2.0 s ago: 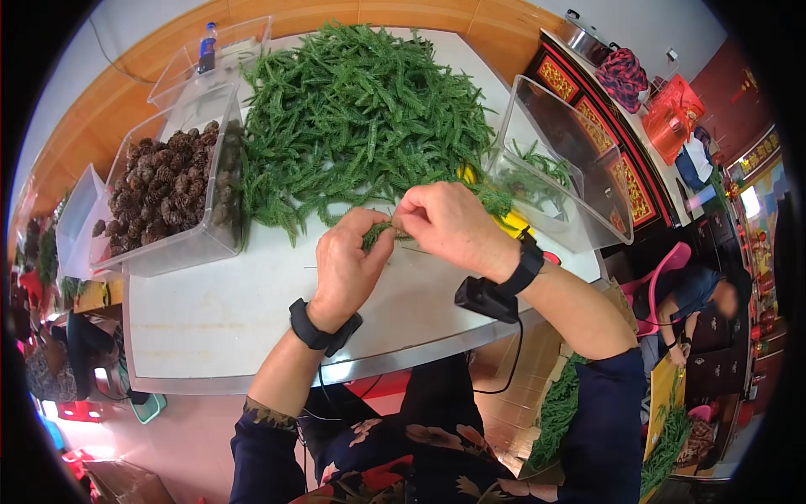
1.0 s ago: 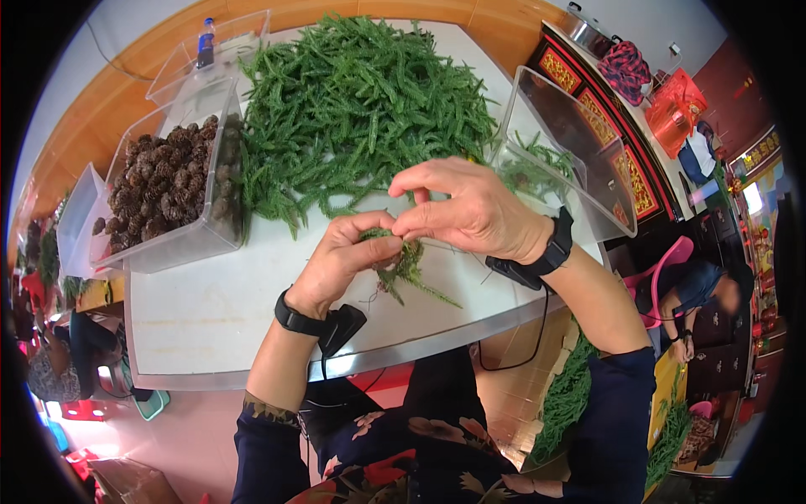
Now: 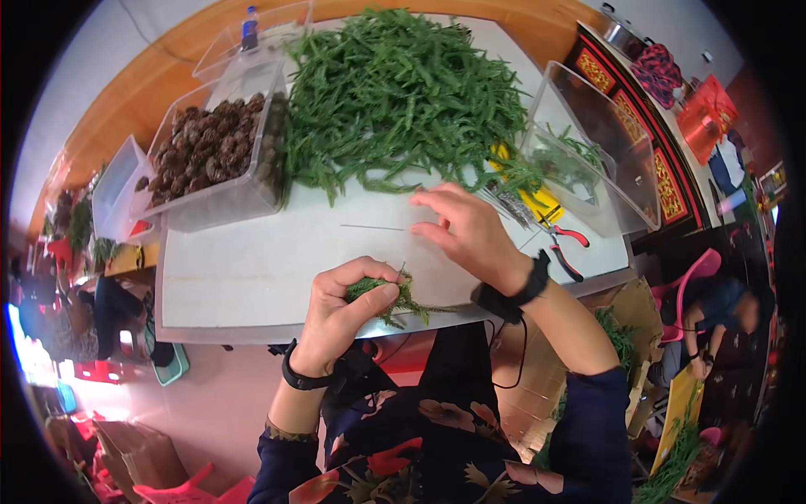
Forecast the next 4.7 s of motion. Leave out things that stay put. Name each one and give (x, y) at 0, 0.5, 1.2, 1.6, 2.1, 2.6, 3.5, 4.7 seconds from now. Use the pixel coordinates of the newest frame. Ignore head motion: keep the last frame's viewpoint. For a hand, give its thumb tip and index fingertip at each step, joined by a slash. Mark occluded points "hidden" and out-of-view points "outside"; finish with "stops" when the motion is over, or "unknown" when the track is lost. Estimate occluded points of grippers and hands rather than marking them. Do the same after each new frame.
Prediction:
green sprig with wired pine cone: (388, 297) (411, 330) (453, 306) (492, 305) (463, 326) (426, 339) (420, 348) (420, 327)
left hand: (393, 289)/(396, 283) (398, 298)/(407, 298) (439, 289)/(444, 287) (473, 283)/(475, 280) (448, 314)/(451, 309) (418, 333)/(424, 330) (413, 329)/(420, 330) (408, 310)/(414, 309)
right hand: (424, 230)/(418, 208) (436, 297)/(425, 295) (462, 284)/(453, 273) (499, 278)/(492, 279) (473, 307)/(469, 289) (442, 328)/(433, 316) (441, 321)/(435, 318) (562, 265)/(570, 234)

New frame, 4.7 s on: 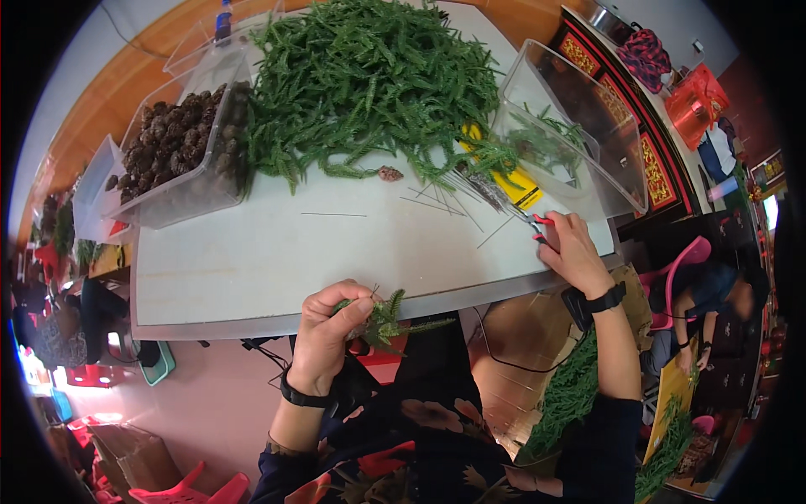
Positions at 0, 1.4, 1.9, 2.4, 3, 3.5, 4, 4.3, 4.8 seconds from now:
green sprig with wired pine cone: (380, 319) (360, 378) (365, 352) (356, 314) (349, 310) (350, 310) (366, 309) (354, 301) (363, 302)
red-handled pliers: (539, 227) (391, 314) (390, 312) (411, 307) (403, 310) (401, 307) (399, 284) (419, 280) (415, 299)
left hand: (367, 301)/(373, 300) (332, 341)/(339, 358) (348, 317)/(355, 328) (356, 304)/(355, 300) (351, 303)/(349, 295) (352, 302)/(351, 292) (365, 305)/(366, 290) (362, 297)/(359, 282) (373, 307)/(363, 289)
right hand: (540, 250)/(548, 218) (407, 318)/(376, 305) (405, 331)/(384, 315) (424, 329)/(414, 302) (414, 331)/(401, 305) (413, 331)/(402, 304) (446, 270)/(433, 259) (438, 292)/(434, 262) (432, 322)/(428, 304)

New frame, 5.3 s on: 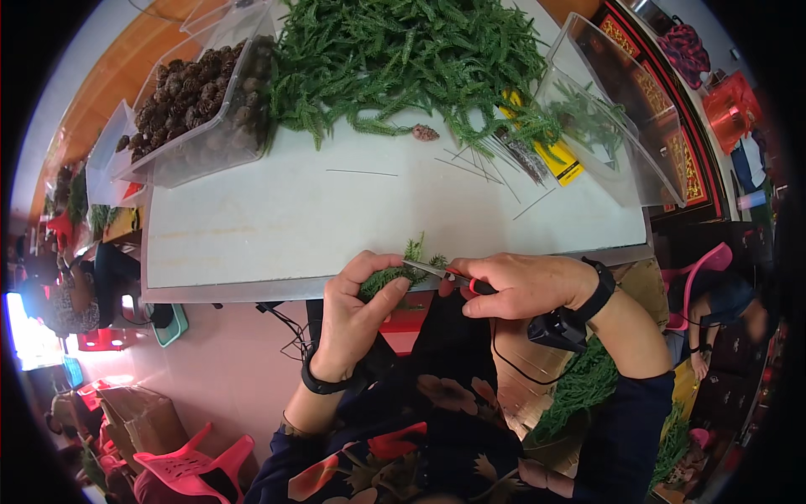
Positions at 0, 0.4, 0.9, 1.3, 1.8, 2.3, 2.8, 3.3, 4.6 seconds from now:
green sprig with wired pine cone: (395, 275) (396, 276) (395, 274) (395, 273) (393, 268) (385, 274) (390, 279) (385, 274) (429, 284)
red-handled pliers: (453, 277) (454, 277) (448, 274) (448, 272) (437, 266) (441, 275) (444, 275) (470, 214) (467, 206)
left hand: (402, 281)/(402, 263) (404, 282)/(402, 264) (406, 279)/(393, 257) (409, 280)/(396, 259) (405, 275)/(389, 258) (396, 279)/(385, 262) (395, 280)/(391, 263) (372, 268)/(373, 251) (421, 277)/(421, 259)
right hand: (470, 306)/(451, 284) (470, 302)/(465, 279) (456, 299)/(455, 277) (461, 299)/(466, 275) (456, 286)/(463, 266) (447, 303)/(449, 281) (457, 299)/(457, 270) (470, 243)/(478, 210) (437, 264)/(435, 251)

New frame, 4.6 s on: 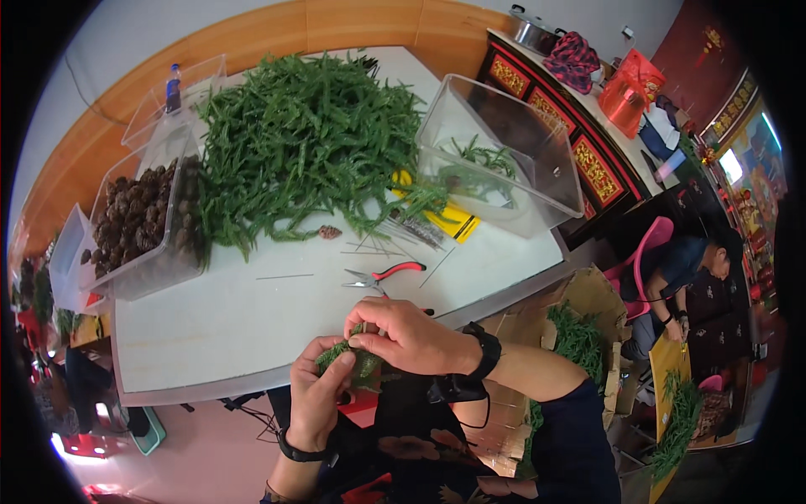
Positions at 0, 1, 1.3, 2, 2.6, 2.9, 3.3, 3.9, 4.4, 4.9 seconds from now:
small pine cone with wire: (329, 232) (323, 222) (322, 219) (320, 229) (311, 232) (323, 279) (350, 342) (350, 377) (386, 365) (398, 341)
green artificial pine sprig: (288, 234) (288, 234) (288, 234) (288, 234) (288, 234) (288, 234) (288, 234) (288, 234) (291, 230) (265, 215)
left hand: (347, 354)/(345, 339) (259, 212)/(266, 198) (285, 203)/(288, 191) (303, 219)/(303, 215) (286, 221)/(284, 215) (286, 260)/(285, 255) (326, 321)/(318, 321) (331, 370)/(323, 375) (274, 239)/(269, 230) (262, 227)/(253, 224)
right hand: (356, 341)/(352, 330) (332, 231)/(335, 217) (321, 224)/(319, 216) (319, 242)/(316, 227) (304, 242)/(309, 217) (311, 289)/(317, 269) (337, 346)/(344, 331) (348, 389)/(350, 375) (373, 377)/(372, 360) (389, 351)/(384, 336)

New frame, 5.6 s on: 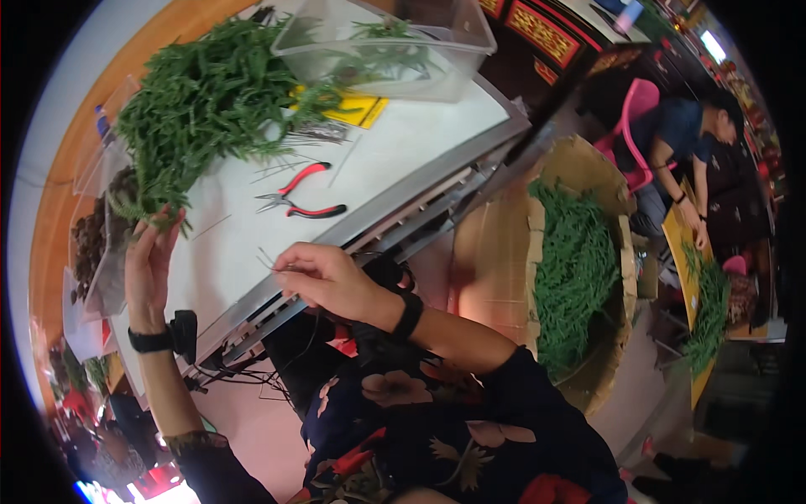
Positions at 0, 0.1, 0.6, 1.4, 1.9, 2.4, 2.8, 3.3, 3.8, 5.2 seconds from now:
small pine cone with wire: (287, 271) (288, 264) (259, 234) (214, 183) (234, 128) (232, 168) (243, 163) (235, 139) (221, 174) (230, 171)
green artificial pine sprig: (154, 214) (169, 210) (243, 228) (185, 165) (190, 169) (191, 178) (195, 179) (202, 181) (195, 172) (192, 169)
left hand: (146, 223)/(162, 214) (181, 223)/(189, 217) (232, 260)/(231, 234) (181, 174)/(188, 168) (188, 184)/(188, 167) (191, 184)/(184, 165) (190, 189)/(186, 184) (201, 190)/(194, 181) (206, 192)/(203, 181) (195, 182)/(200, 176)
right hand: (281, 281)/(275, 274) (280, 274)/(275, 270) (259, 242)/(250, 234) (209, 198)/(200, 185) (234, 121)/(229, 126) (228, 152)/(221, 164) (235, 144)/(230, 161) (232, 123)/(229, 131) (215, 184)/(209, 171) (218, 184)/(216, 175)

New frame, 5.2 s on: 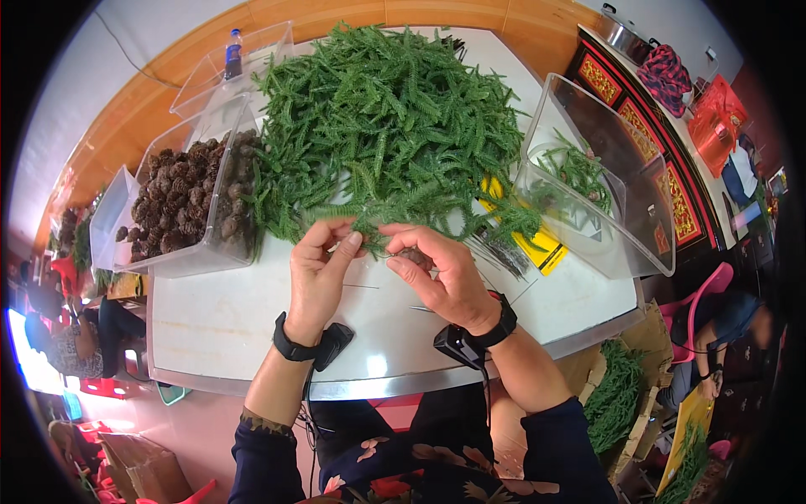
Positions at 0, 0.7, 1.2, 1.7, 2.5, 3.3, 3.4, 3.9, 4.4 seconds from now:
small pine cone with wire: (414, 258) (412, 248) (410, 241) (429, 230) (400, 254) (401, 252) (401, 251) (404, 259) hidden
green artificial pine sprig: (373, 229) (377, 246) (375, 242) (376, 229) (371, 243) (379, 254) (379, 254) (390, 254) (368, 307)
left hand: (357, 232)/(361, 224) (360, 241)/(353, 211) (351, 229)/(352, 205) (359, 240)/(356, 230) (350, 233)/(353, 225) (367, 245)/(372, 244) (373, 249)/(379, 248) (378, 263)/(377, 261) (367, 281)/(361, 286)
right hand: (394, 263)/(394, 249) (416, 238)/(411, 231) (412, 246)/(406, 236) (417, 246)/(416, 225) (393, 266)/(386, 247) (395, 263)/(402, 232) (395, 263)/(404, 226) (385, 286)/(394, 216) (361, 292)/(355, 264)

